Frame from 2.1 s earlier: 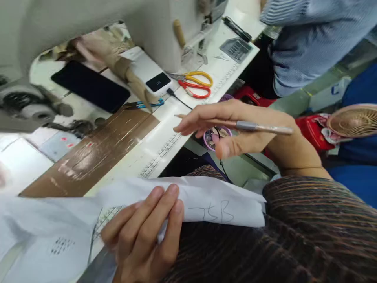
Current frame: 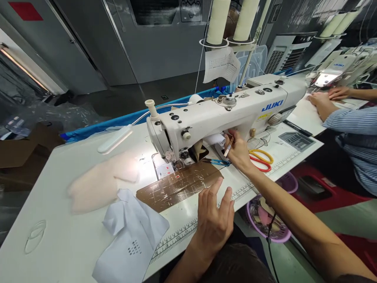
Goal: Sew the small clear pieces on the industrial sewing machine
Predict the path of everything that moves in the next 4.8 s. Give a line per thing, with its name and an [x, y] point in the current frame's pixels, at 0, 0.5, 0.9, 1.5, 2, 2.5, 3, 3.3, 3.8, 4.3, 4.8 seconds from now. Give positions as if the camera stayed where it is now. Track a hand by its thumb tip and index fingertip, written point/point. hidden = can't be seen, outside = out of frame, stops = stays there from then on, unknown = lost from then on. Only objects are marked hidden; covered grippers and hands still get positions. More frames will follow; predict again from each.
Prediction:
white paper piece with handwritten letters: [216, 140] [215, 148] [215, 140] stops
white paper piece with dot marks: [131, 236] [131, 236] [131, 236] [131, 236] [131, 236] [131, 236] [131, 236] [133, 244] [175, 216] [178, 206] [181, 210]
wooden pencil with grey tape: [229, 145] [225, 167] [219, 151] [242, 166] [220, 194] [207, 204] [185, 230] [185, 245] [207, 205] [207, 180] [207, 179]
tan fabric strip: [199, 149] [199, 149] [199, 149] [204, 165] outside outside hidden hidden hidden hidden hidden
left hand: [228, 201]/[232, 191] [222, 199]/[224, 189] [213, 182]/[205, 164] [210, 191]/[201, 177] outside outside outside [110, 252]/[129, 236] [174, 218]/[166, 201] [191, 207]/[170, 193] [177, 226]/[171, 211]
right hand: [225, 138]/[226, 134] [216, 165]/[216, 154] [220, 142]/[214, 137] [236, 158]/[229, 150] [208, 188]/[199, 185] [195, 202]/[184, 206] [169, 234]/[151, 244] [166, 255]/[148, 261] [187, 205]/[187, 199] [184, 182]/[179, 181] [184, 182]/[182, 181]

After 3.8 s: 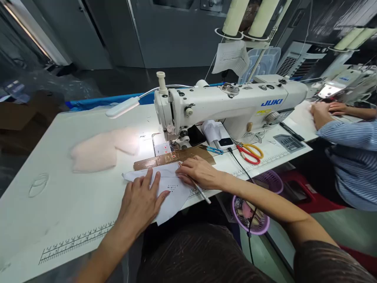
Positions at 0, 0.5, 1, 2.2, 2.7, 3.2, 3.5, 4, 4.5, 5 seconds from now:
white paper piece with dot marks: [165, 189] [169, 181] [170, 184] [178, 189] [190, 213] [186, 227] [166, 247] outside outside outside
wooden pencil with grey tape: [196, 185] [199, 162] [199, 162] [197, 158] [199, 157] [190, 168] stops
left hand: [164, 190]/[158, 175] [181, 183]/[164, 169] [165, 195]/[162, 183] [189, 198]/[173, 181] [173, 212]/[180, 202] [171, 237]/[166, 250] outside/[131, 259] outside outside outside
right hand: [177, 179]/[178, 175] [178, 158]/[174, 157] [178, 159]/[176, 159] [174, 154]/[174, 162] [198, 153]/[189, 143] [190, 216]/[173, 212] [168, 244]/[170, 243] [137, 281]/[154, 269] outside outside

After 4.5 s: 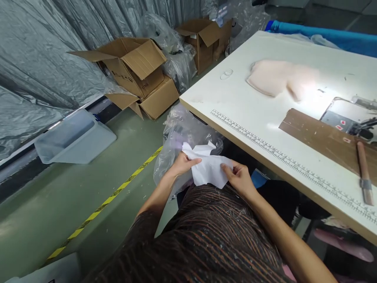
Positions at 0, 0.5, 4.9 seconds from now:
white paper piece with dot marks: [207, 167] [220, 177] hidden
left hand: [205, 161]/[202, 157] [220, 173]/[220, 175] [321, 102]/[353, 79]
right hand: [218, 166]/[215, 166] [225, 171]/[222, 173] outside

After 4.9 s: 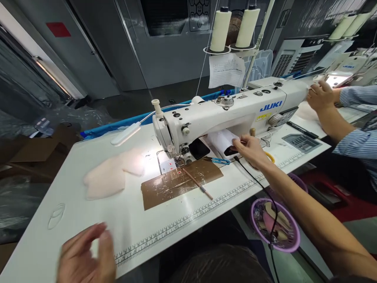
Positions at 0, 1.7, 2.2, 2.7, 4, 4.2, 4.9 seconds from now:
white paper piece with handwritten letters: [221, 141] hidden hidden hidden hidden hidden [165, 198]
right hand: [233, 142]/[233, 149] outside outside outside outside outside outside

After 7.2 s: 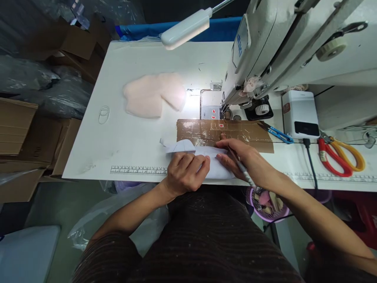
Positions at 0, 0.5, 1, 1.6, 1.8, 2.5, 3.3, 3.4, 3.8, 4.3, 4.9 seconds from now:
white paper piece with handwritten letters: [209, 161] [210, 157] [209, 154] [211, 152] [212, 151] [207, 151] [198, 130] [196, 130] [196, 129] [202, 146] [209, 143]
wooden pencil with grey tape: [239, 163] [248, 146] [259, 169] [257, 159] [261, 159] [261, 102] [261, 102] [261, 102] [261, 102] [261, 102] hidden
left hand: [202, 163]/[209, 163] [208, 175]/[208, 171] [221, 168]/[215, 150] [222, 166]/[213, 141] [223, 167]/[213, 141] [224, 172]/[211, 150] [208, 109]/[212, 111] [208, 103]/[213, 103] [198, 92]/[202, 89] [190, 98]/[197, 93] [207, 133]/[206, 126]
right hand: [218, 156]/[216, 147] [225, 139]/[225, 137] [245, 154]/[230, 131] [235, 151]/[229, 159] [240, 151]/[235, 160] [274, 132]/[261, 123] [220, 136]/[216, 136] [218, 137]/[217, 136] [221, 140]/[213, 134] [221, 151]/[218, 151] [223, 149]/[219, 145]

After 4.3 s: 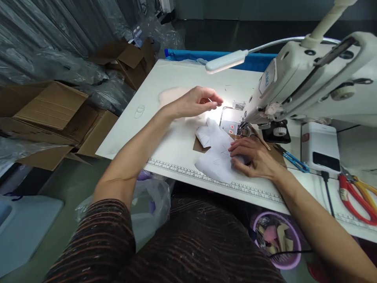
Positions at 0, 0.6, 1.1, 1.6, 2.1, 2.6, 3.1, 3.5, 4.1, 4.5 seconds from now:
white paper piece with handwritten letters: [217, 153] [224, 153] [217, 140] [216, 137] [221, 125] [221, 122] [224, 114] [231, 107] [233, 101] hidden
left hand: [217, 110]/[224, 107] [224, 143]/[224, 137] [240, 132]/[242, 129] unknown
right hand: [235, 162]/[232, 161] [237, 160]/[233, 156] [233, 154]/[230, 148] [236, 152]/[230, 145] [236, 147]/[232, 139] [239, 145]/[235, 141] [256, 136]/[253, 133] [274, 130]/[271, 130] [319, 137]/[322, 126] [313, 134]/[312, 132]

